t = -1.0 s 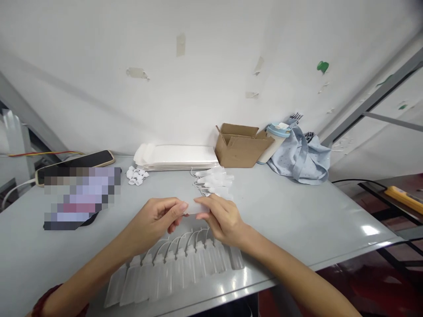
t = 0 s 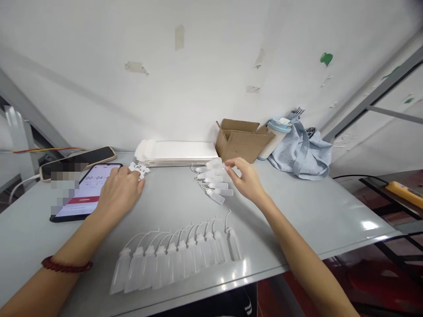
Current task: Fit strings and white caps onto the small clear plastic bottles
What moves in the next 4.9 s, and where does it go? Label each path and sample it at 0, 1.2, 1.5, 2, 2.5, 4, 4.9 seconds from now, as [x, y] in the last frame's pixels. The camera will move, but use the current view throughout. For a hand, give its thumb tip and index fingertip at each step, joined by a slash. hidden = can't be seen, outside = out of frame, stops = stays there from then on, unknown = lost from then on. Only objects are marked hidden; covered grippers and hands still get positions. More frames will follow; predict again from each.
small clear plastic bottle: [234, 246] [236, 245] [236, 245] [235, 245] [235, 232] [198, 197] [202, 201]
small white cap: hidden hidden hidden [155, 181] [156, 183] [183, 192] [191, 199]
right hand: [227, 168]/[223, 164] [234, 250]/[258, 241] [232, 251]/[257, 243] [231, 249]/[253, 242] [230, 236]/[237, 230] [205, 205]/[192, 196] [204, 205]/[195, 199]

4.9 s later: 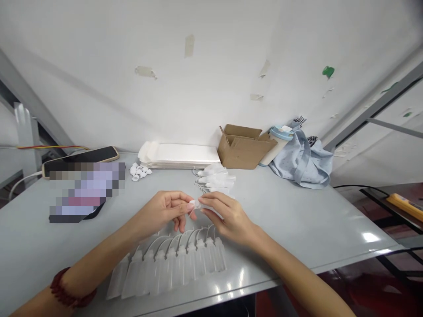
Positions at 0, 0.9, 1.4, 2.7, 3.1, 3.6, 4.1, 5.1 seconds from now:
small clear plastic bottle: [205, 206] [204, 207] [206, 210] [204, 212] [210, 217] [207, 211] [204, 209] [218, 181]
small white cap: [192, 203] [194, 208] [197, 210] [196, 212] [198, 215] [197, 209] [193, 209] [206, 180]
left hand: [197, 204]/[196, 209] [194, 214]/[197, 216] [201, 208]/[196, 220] [199, 204]/[197, 217] [199, 218]/[194, 230] [197, 209]/[188, 226] [199, 213]/[190, 228] [163, 182]/[163, 182]
right hand: [206, 210]/[197, 204] [204, 201]/[205, 204] [204, 212]/[201, 210] [201, 207]/[202, 212] [202, 200]/[206, 210] [205, 201]/[208, 217] [203, 202]/[203, 213] [227, 176]/[223, 183]

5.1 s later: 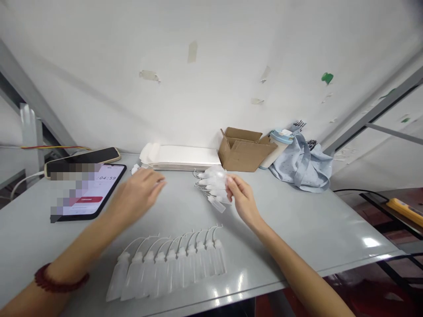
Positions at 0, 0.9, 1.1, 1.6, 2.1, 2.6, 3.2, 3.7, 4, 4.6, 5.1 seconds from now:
small clear plastic bottle: [219, 182] [226, 178] [231, 181] [229, 181] [229, 181] hidden hidden hidden hidden hidden hidden
small clear plastic bottle: [211, 259] [211, 259] [211, 259] [211, 259] [218, 217] [207, 210] [203, 213] [208, 213] stops
small white cap: hidden [149, 177] [153, 177] [163, 180] [175, 190] [195, 208] [193, 211] stops
left hand: [165, 183]/[164, 183] [152, 178]/[149, 176] [156, 178]/[153, 177] [167, 182]/[161, 182] [179, 192]/[174, 191] [197, 213]/[195, 209] [199, 211]/[190, 221] [198, 211]/[197, 214] [199, 206]/[191, 224] [201, 209]/[187, 231] [200, 216]/[194, 218]
right hand: [227, 178]/[223, 185] [223, 179]/[219, 171] [227, 178]/[225, 173] [224, 257]/[247, 260] [218, 223]/[234, 225] [202, 213]/[208, 211] [205, 215]/[200, 212] [200, 219]/[200, 209] [205, 214]/[200, 209] [212, 211]/[200, 212] [205, 214]/[202, 210]

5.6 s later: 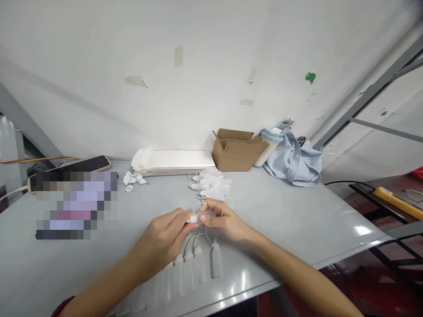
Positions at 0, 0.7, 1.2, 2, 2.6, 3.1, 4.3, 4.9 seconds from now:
small clear plastic bottle: [206, 217] [203, 215] [206, 214] [206, 213] [216, 178] [213, 177] hidden hidden
small clear plastic bottle: [215, 262] [215, 262] [215, 262] [215, 262] [215, 262] [215, 262] [216, 260] [212, 228]
small white cap: [193, 218] [193, 215] [194, 215] [192, 215] [202, 178] hidden hidden hidden
small white cap: hidden hidden hidden hidden hidden hidden [155, 194] [167, 198]
left hand: [191, 221]/[190, 230] [190, 210]/[183, 235] [194, 218]/[193, 230] [193, 218]/[182, 240] [140, 184]/[141, 189] [139, 190]/[150, 186] [155, 197]/[154, 198] [168, 201]/[166, 203]
right hand: [197, 218]/[203, 222] [202, 220]/[198, 217] [198, 213]/[204, 218] [196, 215]/[202, 217] [223, 182]/[214, 172] [216, 180]/[213, 172] [210, 271]/[218, 247] [211, 235]/[206, 227]

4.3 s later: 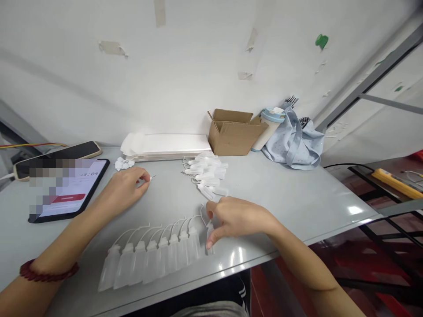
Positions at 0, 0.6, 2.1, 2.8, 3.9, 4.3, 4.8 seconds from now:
small clear plastic bottle: [210, 239] [206, 211] [185, 197] [193, 201] [192, 195] stops
small white cap: [148, 179] [160, 183] [175, 189] [181, 196] stops
left hand: [148, 181]/[148, 182] [161, 185]/[159, 187] [177, 189]/[178, 186] [180, 197]/[185, 194] [182, 199]/[185, 202] [183, 195]/[179, 207] [185, 199]/[182, 208]
right hand: [203, 248]/[213, 227] [206, 216]/[201, 209] [184, 199]/[172, 194] [190, 191]/[188, 187] [189, 198]/[189, 196] [191, 191]/[189, 195] [187, 201]/[187, 197]

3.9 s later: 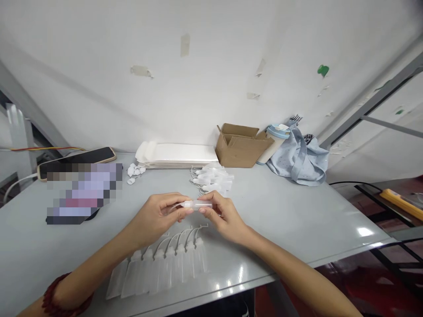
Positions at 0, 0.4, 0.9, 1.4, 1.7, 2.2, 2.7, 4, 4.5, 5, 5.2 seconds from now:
small clear plastic bottle: [202, 205] [202, 204] [201, 206] [202, 204] [202, 205] [202, 208] [222, 183] [223, 185] [223, 185] hidden hidden
small clear plastic bottle: [201, 256] [201, 256] [201, 256] [201, 256] [201, 256] [201, 256] [201, 256] [204, 248] [203, 224] [200, 218] [200, 219]
small white cap: [188, 204] [191, 205] [189, 207] [190, 205] [193, 208] [193, 208] [210, 180] hidden hidden hidden hidden
small white cap: hidden hidden hidden hidden hidden hidden hidden [154, 191] [172, 194] [191, 203] [194, 208]
left hand: [193, 208]/[194, 212] [193, 204]/[188, 216] [196, 209]/[191, 217] [194, 205]/[185, 223] [195, 211]/[189, 220] [194, 213]/[188, 221] [132, 177]/[130, 178] [154, 194]/[156, 190] [177, 196]/[174, 196] [193, 205]/[192, 202] [197, 210]/[195, 208]
right hand: [199, 208]/[198, 205] [202, 201]/[198, 205] [198, 210]/[196, 207] [199, 204]/[194, 203] [202, 197]/[208, 211] [201, 201]/[199, 213] [218, 184]/[213, 178] [204, 254]/[221, 264] [200, 226]/[215, 231] [201, 226]/[200, 230] [200, 228]/[200, 233]

